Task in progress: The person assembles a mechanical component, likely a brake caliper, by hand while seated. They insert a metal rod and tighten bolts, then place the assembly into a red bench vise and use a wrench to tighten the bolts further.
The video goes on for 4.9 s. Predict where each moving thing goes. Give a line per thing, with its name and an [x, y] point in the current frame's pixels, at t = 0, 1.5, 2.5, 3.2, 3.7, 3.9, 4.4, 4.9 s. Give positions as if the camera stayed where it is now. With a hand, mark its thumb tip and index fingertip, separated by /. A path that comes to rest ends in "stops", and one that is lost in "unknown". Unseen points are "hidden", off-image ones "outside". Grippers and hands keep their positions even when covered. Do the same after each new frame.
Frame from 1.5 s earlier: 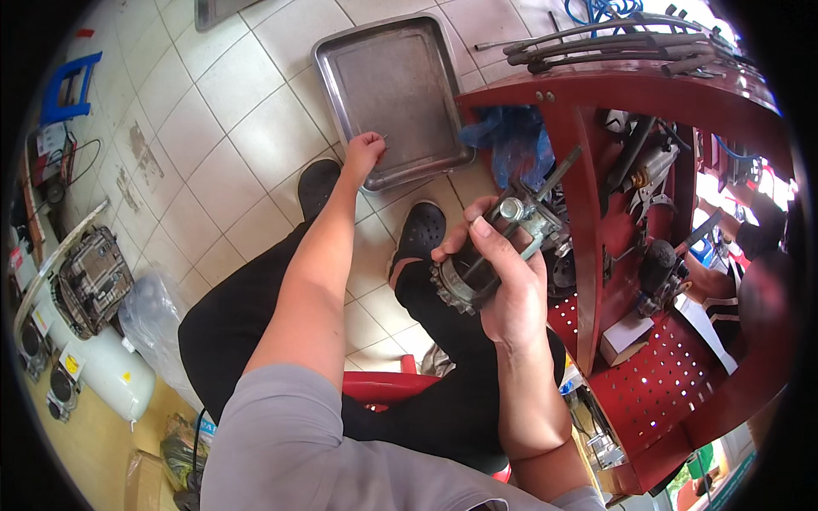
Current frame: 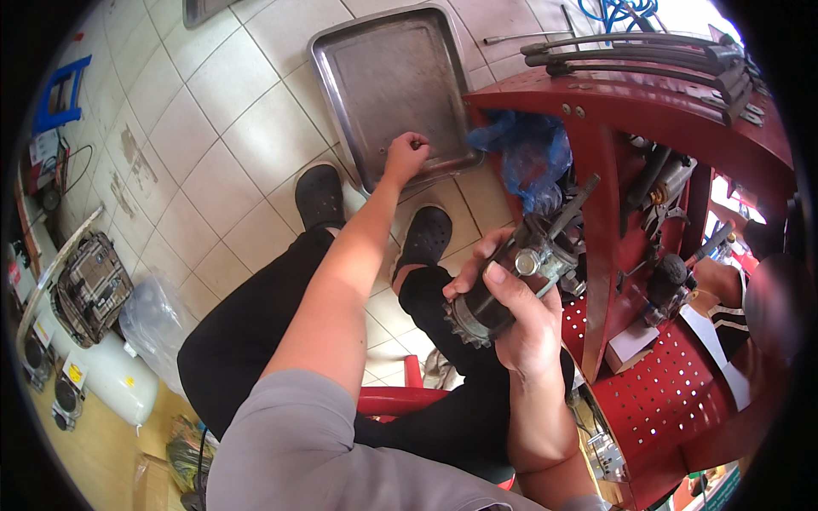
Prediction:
cylindrical metal puller assembly with rod and side bolts: [514, 278] [492, 273] outside outside outside outside stops
left hand: [424, 147]/[424, 145] [399, 123]/[411, 141] outside outside outside outside outside outside
right hand: [497, 264]/[488, 239] [463, 259]/[455, 243] outside outside outside outside stops

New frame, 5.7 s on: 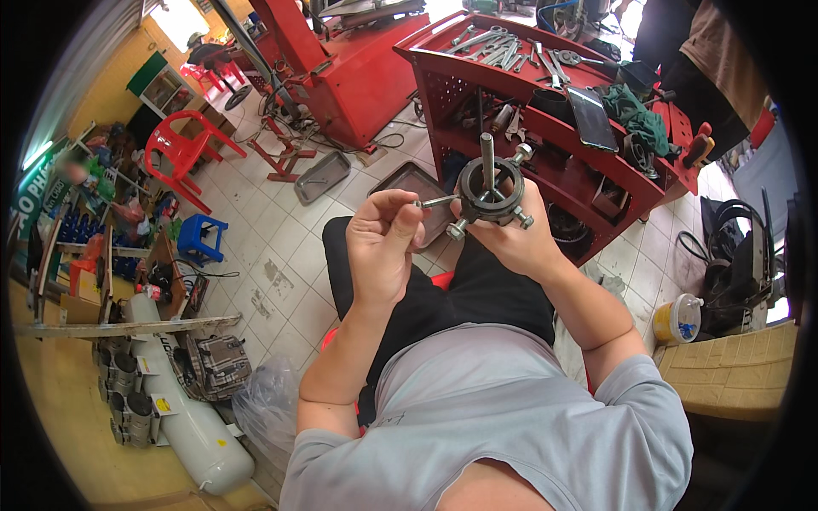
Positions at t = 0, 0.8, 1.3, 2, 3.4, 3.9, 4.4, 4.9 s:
cylindrical metal puller assembly with rod and side bolts: [489, 194] [472, 204] [471, 213] [471, 215] [484, 209] [493, 205] stops
long silver bolt: [437, 201] [428, 211] [427, 220] [426, 223] [436, 221] [443, 216] [440, 217] [433, 222]
small silver hex nut: [418, 204] [416, 209] [416, 217] [412, 220] [419, 225] [426, 216] stops
left hand: [410, 214]/[412, 197] [420, 220]/[408, 195] [420, 218]/[397, 193] [430, 224]/[419, 209] [437, 231]/[433, 202] [412, 221]/[404, 187] [415, 222]/[405, 194] [412, 234]/[413, 210]
right hand: [455, 213]/[465, 200] [450, 222]/[442, 209] [446, 225]/[436, 208] [451, 228]/[438, 203] [459, 217]/[449, 197] [466, 217]/[462, 198] [457, 220]/[459, 200] [452, 229]/[456, 206]

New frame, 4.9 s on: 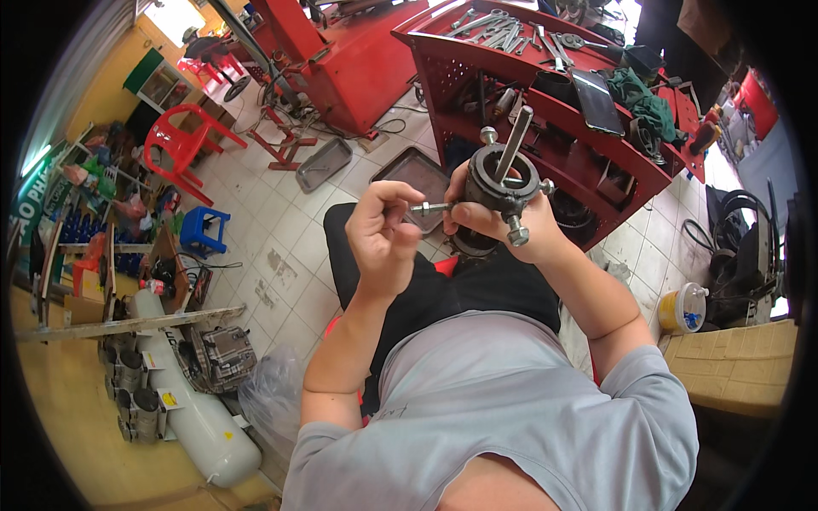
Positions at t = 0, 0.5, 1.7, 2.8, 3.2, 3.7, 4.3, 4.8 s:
cylindrical metal puller assembly with rod and side bolts: [498, 189] [500, 191] [506, 195] [492, 211] [498, 209] [489, 204] [499, 203] [494, 193]
long silver bolt: [433, 207] [432, 211] [436, 219] [420, 190] stops
small silver hex nut: [426, 207] [427, 211] [442, 218] [413, 191] [418, 195] [422, 196] [428, 189] [429, 190]
left hand: [410, 220]/[412, 195] [400, 219]/[408, 209] [435, 237]/[413, 217] [400, 197]/[397, 209] stops
right hand: [452, 215]/[457, 190] [451, 219]/[457, 199] [459, 228]/[463, 208] [463, 257]/[436, 218] [470, 256]/[437, 211] [464, 243]/[438, 207] [473, 245]/[453, 217] [464, 235]/[432, 179]

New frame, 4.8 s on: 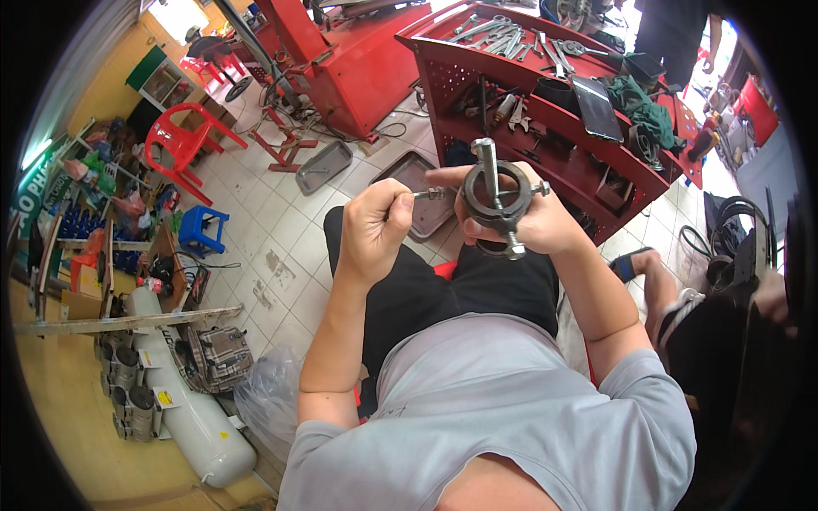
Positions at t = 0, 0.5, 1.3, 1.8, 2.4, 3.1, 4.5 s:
cylindrical metal puller assembly with rod and side bolts: [496, 197] [493, 193] [479, 193] [489, 175] [484, 177] [469, 189] [461, 185]
long silver bolt: [428, 194] [426, 193] [435, 206] [451, 178] [442, 168] [434, 196] [434, 173]
small silver hex nut: [432, 193] [435, 192] [448, 208] hidden hidden hidden hidden
left hand: [406, 196]/[404, 211] [406, 195]/[403, 208] [419, 203]/[420, 216] [411, 197]/[408, 175] [410, 174]/[423, 174] [416, 184]/[426, 186] [419, 176]/[443, 182]
right hand: [466, 238]/[436, 182] [466, 228]/[435, 171] [451, 222]/[447, 197] [470, 175]/[460, 160] [464, 163]/[462, 165] [452, 179]/[443, 181] [446, 175]/[445, 169]

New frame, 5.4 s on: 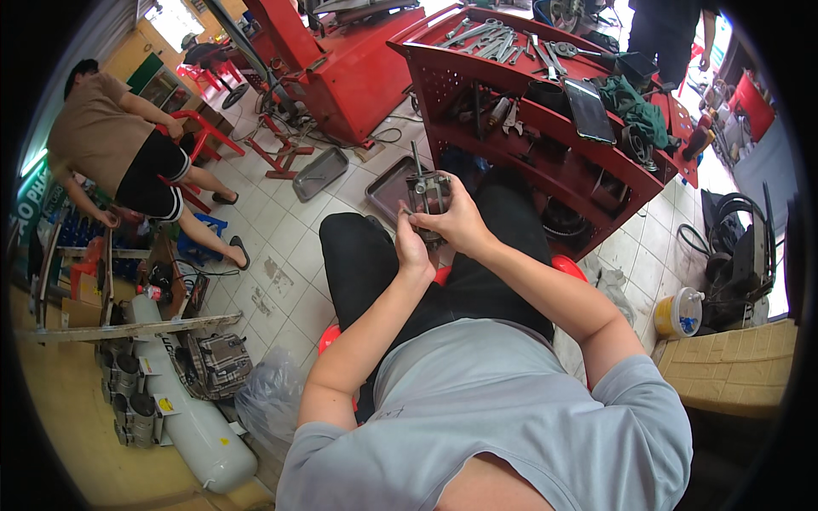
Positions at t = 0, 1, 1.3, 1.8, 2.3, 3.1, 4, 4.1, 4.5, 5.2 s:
cylindrical metal puller assembly with rod and side bolts: [429, 201] [418, 197] [419, 197] [419, 195] [419, 196] [411, 198] [430, 191] [433, 191] [440, 182] [425, 192]
left hand: [399, 206]/[427, 198] [396, 201]/[425, 195] [398, 202]/[424, 194] [396, 200]/[423, 194] [396, 201]/[422, 200] [385, 198]/[407, 198] [406, 202]/[409, 191] [409, 205]/[411, 190] [397, 191]/[397, 174] [411, 188]/[413, 181]
right hand: [415, 214]/[433, 178] [425, 213]/[420, 171] [424, 209]/[420, 169] [422, 205]/[423, 197] [424, 212]/[428, 200] [431, 195]/[432, 184] [418, 204]/[415, 204] [425, 199]/[422, 201] [442, 176]/[442, 180] [427, 189]/[428, 191]

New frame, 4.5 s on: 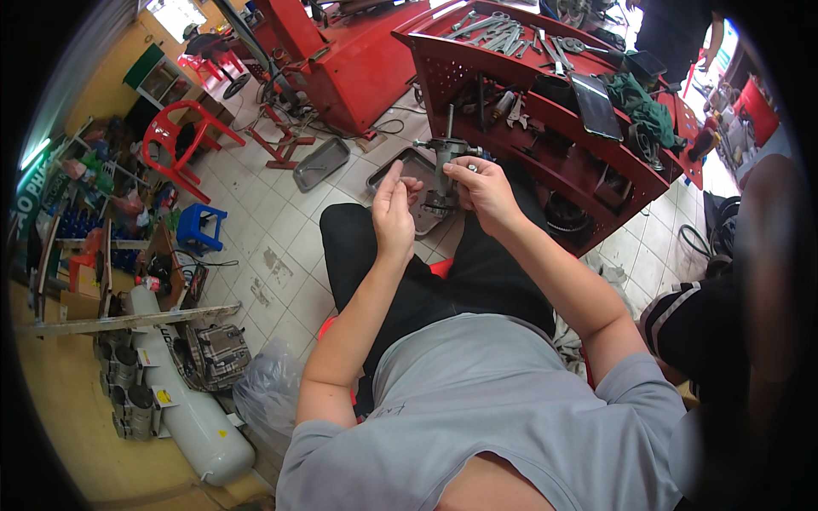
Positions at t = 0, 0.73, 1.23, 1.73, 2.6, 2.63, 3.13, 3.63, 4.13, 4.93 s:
cylindrical metal puller assembly with rod and side bolts: [445, 172] [430, 183] [427, 183] [428, 186] [428, 185] [428, 185] [427, 182] [426, 185] [414, 182] [417, 186]
left hand: [401, 181]/[401, 164] [416, 178]/[418, 172] [411, 175]/[418, 176] [415, 178]/[420, 176] [418, 179]/[420, 185] [419, 178]/[421, 184] [427, 183]/[428, 177] [422, 182]/[423, 176] [405, 174]/[409, 165] [414, 176]/[420, 168]
right hand: [448, 167]/[447, 171] [432, 180]/[433, 182] [429, 184]/[432, 187] [430, 188]/[435, 195] [440, 178]/[443, 187] [441, 178]/[443, 186] [441, 175]/[438, 182] [439, 168]/[441, 177] [713, 480]/[707, 416] [433, 174]/[425, 156]

